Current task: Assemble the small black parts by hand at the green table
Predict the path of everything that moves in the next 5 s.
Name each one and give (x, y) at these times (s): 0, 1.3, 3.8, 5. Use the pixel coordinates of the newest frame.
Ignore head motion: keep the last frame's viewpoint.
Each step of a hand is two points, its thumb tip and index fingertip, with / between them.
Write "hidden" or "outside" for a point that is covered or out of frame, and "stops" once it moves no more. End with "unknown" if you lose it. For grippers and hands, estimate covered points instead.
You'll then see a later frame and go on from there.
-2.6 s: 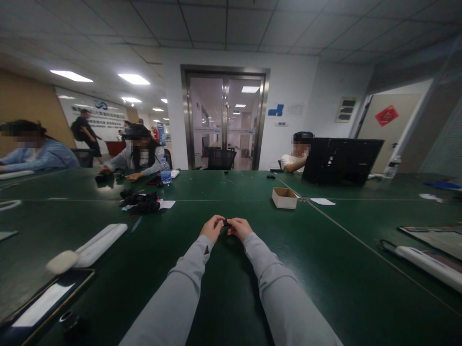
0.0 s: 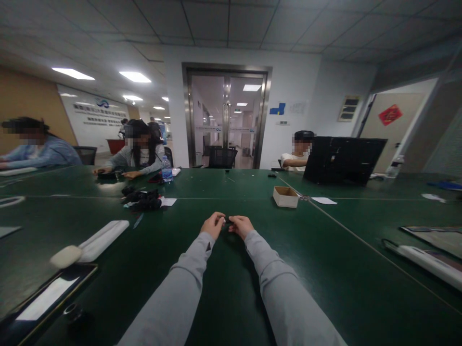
small black cylindrical connector: (227, 222) (227, 222) (387, 286) hidden
small black cylindrical connector: (73, 314) (73, 314) (146, 266) (218, 222)
left hand: (223, 219)/(225, 217) (222, 219)/(225, 219) (156, 268)/(158, 267) (220, 222)/(221, 221)
right hand: (228, 218)/(230, 220) (228, 218)/(229, 220) (385, 288)/(382, 280) unknown

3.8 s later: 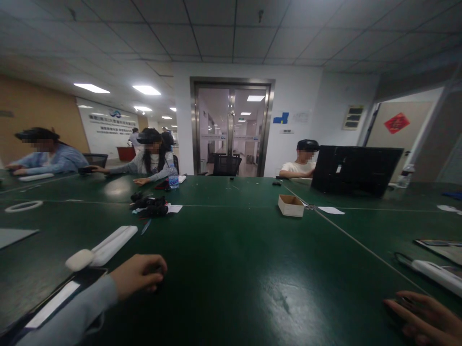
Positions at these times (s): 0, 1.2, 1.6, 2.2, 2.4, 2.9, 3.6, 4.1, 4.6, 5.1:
small black cylindrical connector: (154, 272) (223, 230) (224, 230) (223, 228) (225, 228) (225, 224) (232, 223) (233, 224) stops
left hand: (164, 275)/(165, 274) (225, 230)/(226, 229) (225, 230)/(227, 229) (227, 227)/(225, 226) (227, 226)/(226, 226) (226, 216)/(225, 219) (231, 222)/(228, 220) (231, 225)/(229, 222) (230, 229)/(226, 222) (229, 221)/(226, 227)

